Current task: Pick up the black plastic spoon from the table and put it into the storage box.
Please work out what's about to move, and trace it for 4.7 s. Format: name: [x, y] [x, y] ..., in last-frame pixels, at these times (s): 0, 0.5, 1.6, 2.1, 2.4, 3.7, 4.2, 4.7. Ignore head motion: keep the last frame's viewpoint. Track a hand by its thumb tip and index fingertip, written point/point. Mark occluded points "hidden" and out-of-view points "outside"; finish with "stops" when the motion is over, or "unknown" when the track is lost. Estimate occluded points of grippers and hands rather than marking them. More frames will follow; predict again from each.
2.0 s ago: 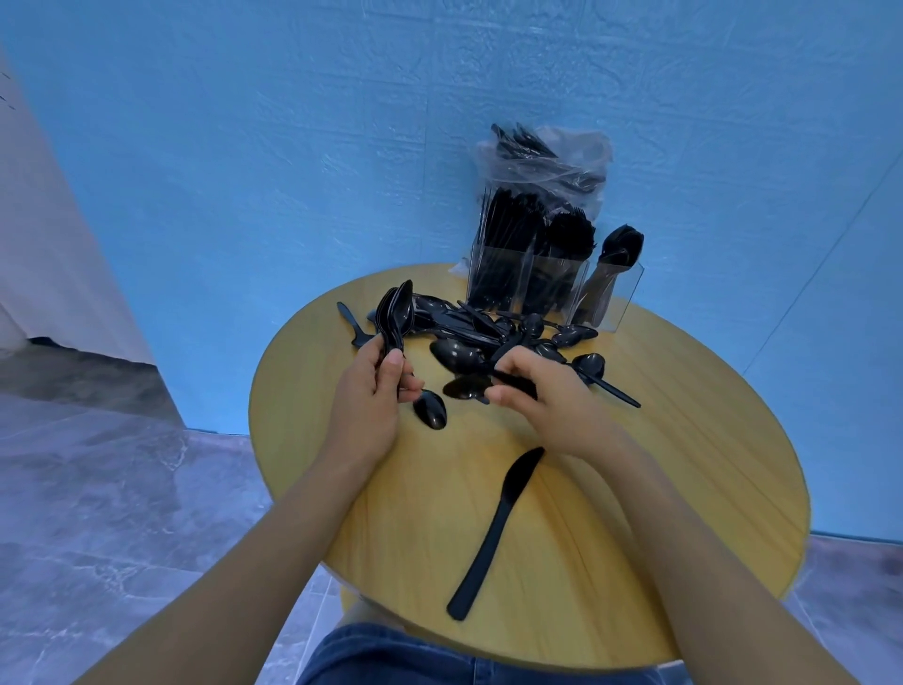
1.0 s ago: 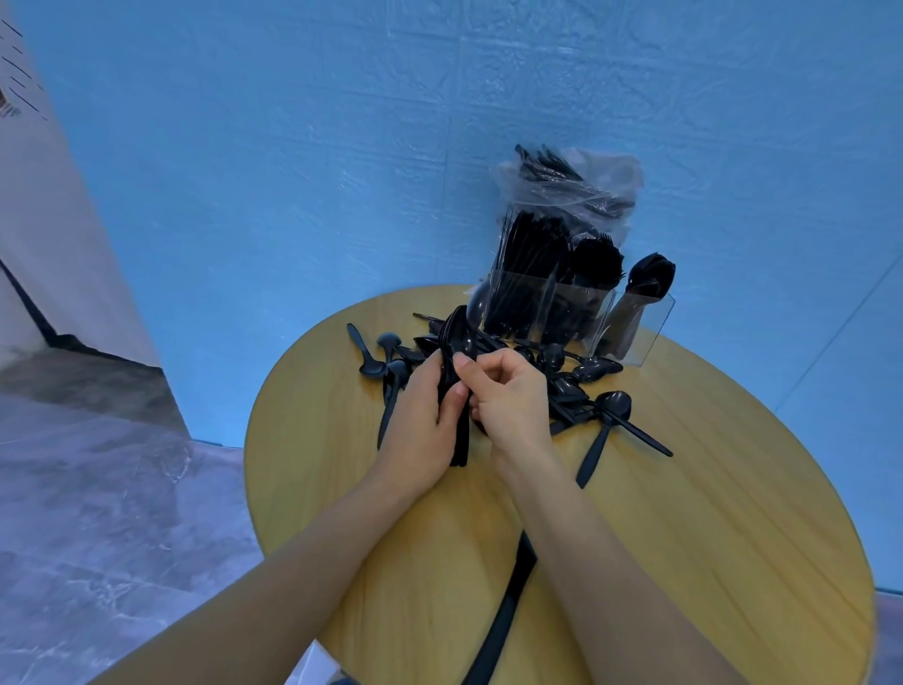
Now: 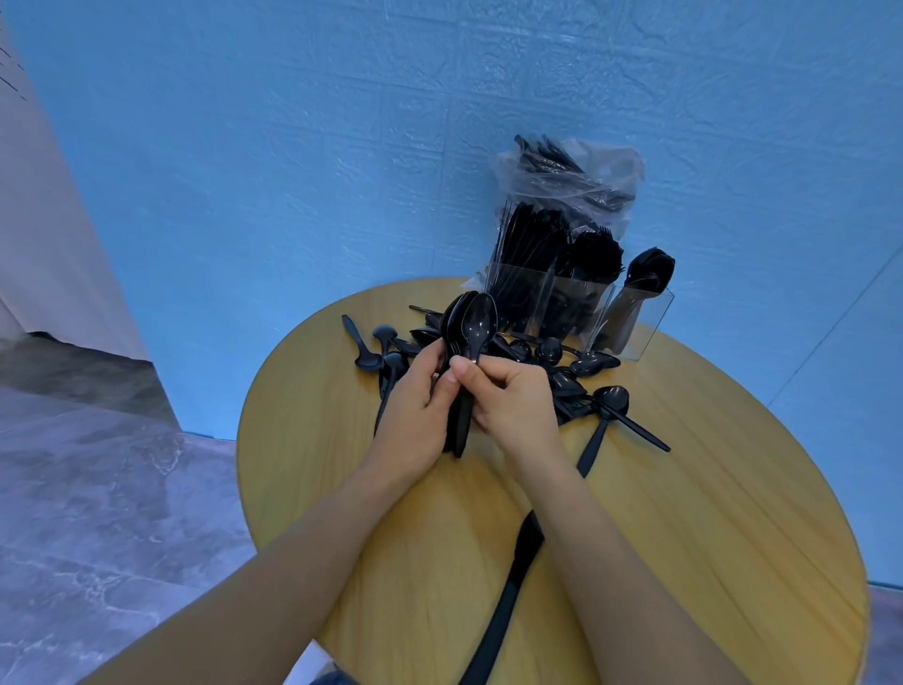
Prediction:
bunch of black plastic spoons: [459, 367] [481, 353] [627, 298] [685, 263] [673, 253] hidden hidden hidden
black plastic spoon: [468, 370] [484, 355] [627, 298] [685, 263] [673, 253] hidden hidden hidden
bunch of black plastic spoons: [611, 417] [611, 417] [611, 417] [611, 417] [611, 417] [624, 412] [665, 416] [688, 396]
few black plastic spoons: hidden hidden hidden hidden hidden hidden [515, 360] [533, 351]
left hand: [457, 364]/[470, 334] [478, 358]/[499, 351] [629, 307]/[647, 299] [616, 304]/[635, 274] [594, 320]/[621, 291] [562, 392]/[551, 354] [535, 381]/[524, 348] [513, 343]/[508, 350]
right hand: [455, 359]/[459, 394] [479, 344]/[470, 389] [648, 268]/[638, 271] [733, 224]/[727, 229] [696, 219]/[691, 223] [596, 414]/[620, 404] [640, 420]/[644, 422] [668, 396]/[662, 393]

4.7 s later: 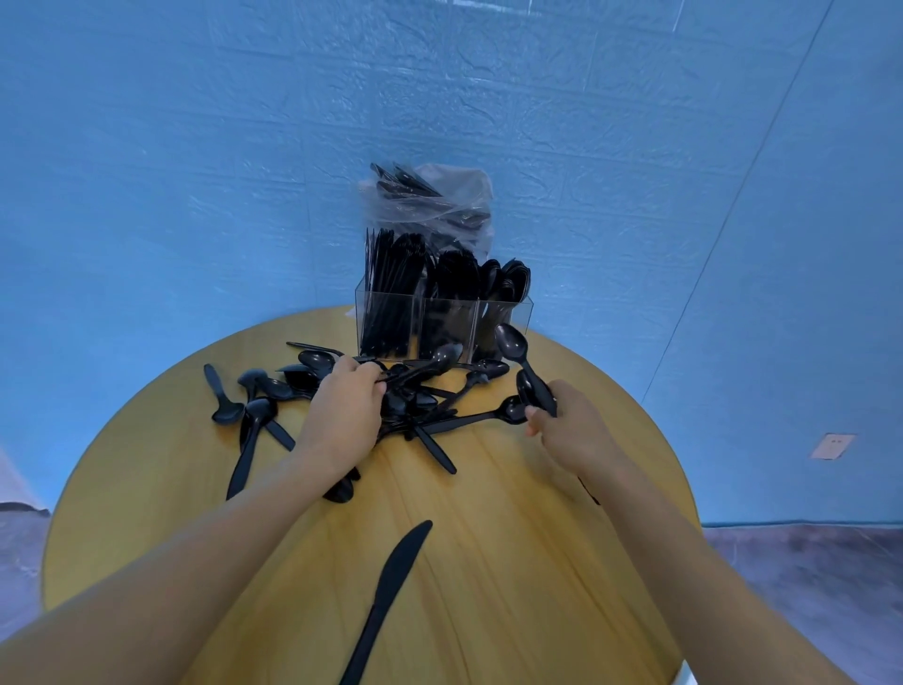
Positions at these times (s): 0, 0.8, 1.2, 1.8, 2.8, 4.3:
bunch of black plastic spoons: [542, 400] [539, 398] [542, 394] [491, 404] [442, 392] [390, 376]
few black plastic spoons: [402, 376] [449, 382] [467, 393] [451, 393] [431, 382] hidden
black plastic spoon: hidden hidden hidden hidden [472, 371] [458, 396]
left hand: [379, 372]/[379, 378] [419, 392]/[443, 359] [436, 410]/[460, 369] [416, 427]/[440, 371] [434, 394]/[439, 357] [383, 364]/[402, 371]
right hand: [529, 401]/[525, 399] [518, 388]/[508, 389] [520, 385]/[506, 382] [486, 366]/[471, 379] [435, 361]/[413, 384] [476, 389]/[470, 345]

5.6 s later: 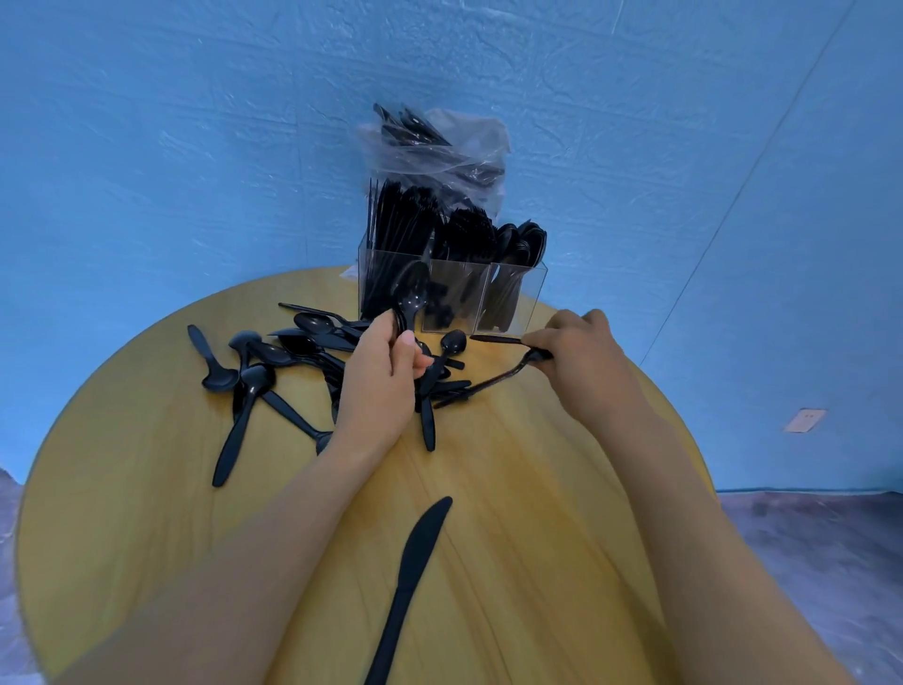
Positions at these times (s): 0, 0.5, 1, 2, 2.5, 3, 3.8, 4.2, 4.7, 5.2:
bunch of black plastic spoons: [404, 332] [430, 348] [410, 335] [397, 345] [384, 347] [401, 351] [404, 353] [421, 362] [438, 366] [519, 296]
black plastic spoon: [499, 377] [456, 340] [504, 361] [397, 344] hidden hidden hidden hidden hidden hidden
black plastic spoon: [427, 395] [427, 395] [427, 395] [427, 395] [451, 391] [461, 362] [422, 342] [427, 355] hidden hidden
left hand: [402, 327]/[417, 341] [433, 341]/[438, 347] [408, 329]/[425, 351] [396, 329]/[410, 358] [377, 328]/[398, 356] [400, 332]/[415, 355] [409, 332]/[428, 332] [423, 339]/[448, 332] [454, 346]/[467, 344] [538, 282]/[548, 291]
right hand: [528, 344]/[514, 341] [474, 315]/[462, 319] [535, 318]/[510, 292] [467, 318]/[468, 296] [426, 363]/[444, 339] [447, 326]/[455, 321] [423, 326]/[416, 314] [428, 334]/[412, 319] [445, 289]/[444, 260] [523, 236]/[542, 254]

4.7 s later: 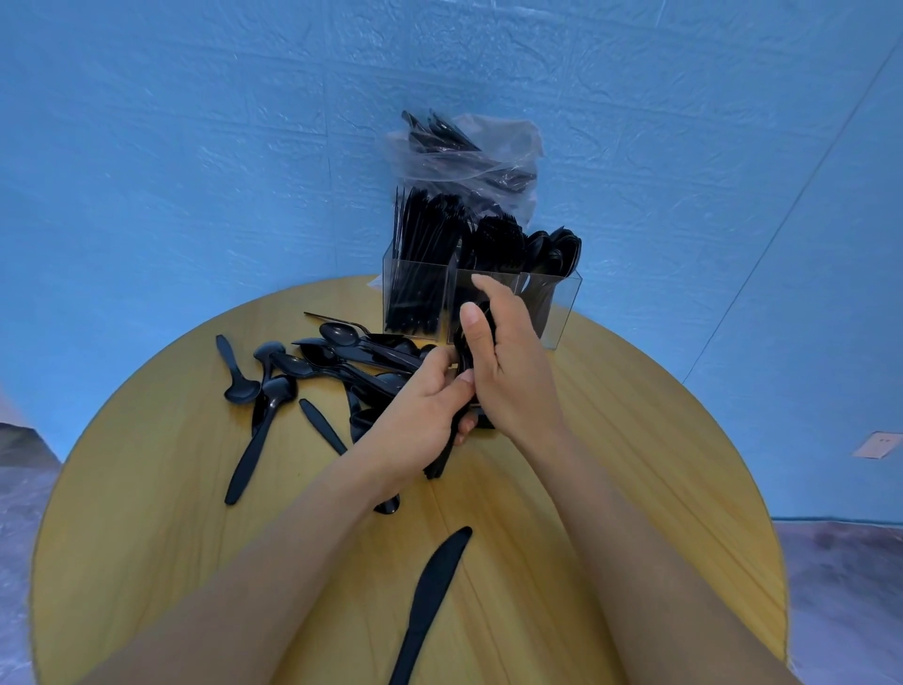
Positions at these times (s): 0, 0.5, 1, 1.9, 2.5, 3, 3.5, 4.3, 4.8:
bunch of black plastic spoons: [460, 384] [549, 309] [597, 246] [543, 259] hidden hidden hidden hidden hidden
black plastic spoon: hidden hidden hidden hidden hidden [466, 357] [450, 332] [502, 344] [445, 399]
left hand: [477, 363]/[492, 361] [569, 294]/[580, 304] [516, 288]/[540, 262] [506, 313]/[537, 273] [362, 381]/[367, 349] [367, 389]/[370, 360] [386, 312]/[394, 343] [433, 410]/[424, 379] [413, 411]/[420, 388]
right hand: [467, 302]/[469, 271] [553, 245]/[574, 264] [610, 185]/[633, 212] [551, 222]/[558, 222] [434, 371]/[459, 343] [466, 370]/[472, 381] [453, 356]/[449, 366] [495, 349]/[514, 348] [435, 411]/[450, 412]

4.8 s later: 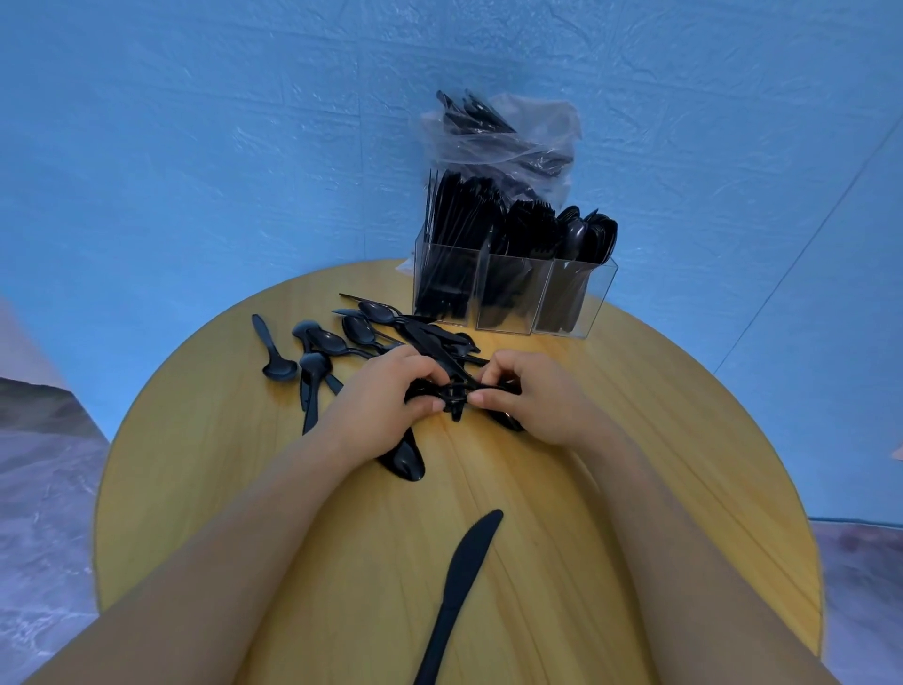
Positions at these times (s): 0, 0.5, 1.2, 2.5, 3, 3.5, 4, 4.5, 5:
bunch of black plastic spoons: [454, 395] [440, 349] [390, 372] [409, 384] [425, 414] [395, 354] [403, 350] [442, 357] [386, 339]
black plastic spoon: [477, 384] [466, 340] [473, 327] [498, 388] [430, 407] hidden hidden hidden hidden
black plastic spoon: hidden hidden hidden hidden hidden [469, 374] [494, 355] [448, 353] hidden
left hand: [445, 395]/[452, 372] [445, 345]/[435, 323] [381, 314]/[399, 316] [414, 317]/[447, 323] [463, 337]/[488, 373] [405, 323]/[420, 336] [409, 326]/[426, 339] [446, 341]/[458, 331] [390, 320]/[401, 321]
right hand: [466, 395]/[482, 397] [468, 361]/[472, 365] [475, 341]/[462, 317] [516, 357]/[519, 353] [451, 349]/[448, 328] [480, 370]/[478, 357] [499, 340]/[497, 355] [453, 342]/[450, 349] [434, 369]/[466, 380]

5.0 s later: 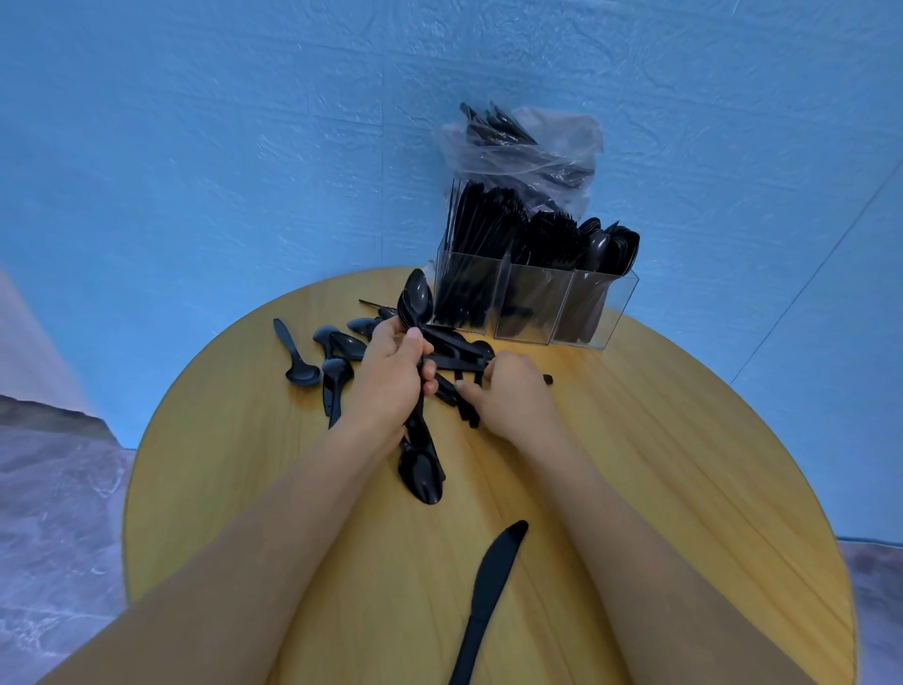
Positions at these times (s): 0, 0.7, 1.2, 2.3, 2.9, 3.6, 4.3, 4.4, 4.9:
bunch of black plastic spoons: [415, 346] [431, 349] [436, 356] [443, 353] [462, 352] [437, 338] [462, 352] [460, 353] [505, 324]
black plastic spoon: [473, 395] [503, 369] [503, 374] [467, 345] [473, 348] [508, 327] [468, 352] [463, 353] [505, 324]
left hand: [413, 327]/[424, 329] [434, 335]/[437, 319] [437, 335]/[433, 318] [444, 330]/[442, 307] [462, 338]/[477, 329] [438, 327]/[451, 323] [461, 336]/[483, 323] [463, 336]/[487, 327] [515, 314]/[526, 311]
right hand: [454, 377]/[486, 389] [497, 380]/[509, 390] [525, 381]/[523, 382] [454, 341]/[454, 341] [458, 345]/[461, 345] [501, 320]/[492, 307] [473, 332]/[468, 308] [475, 326]/[471, 306] [517, 255]/[526, 265]

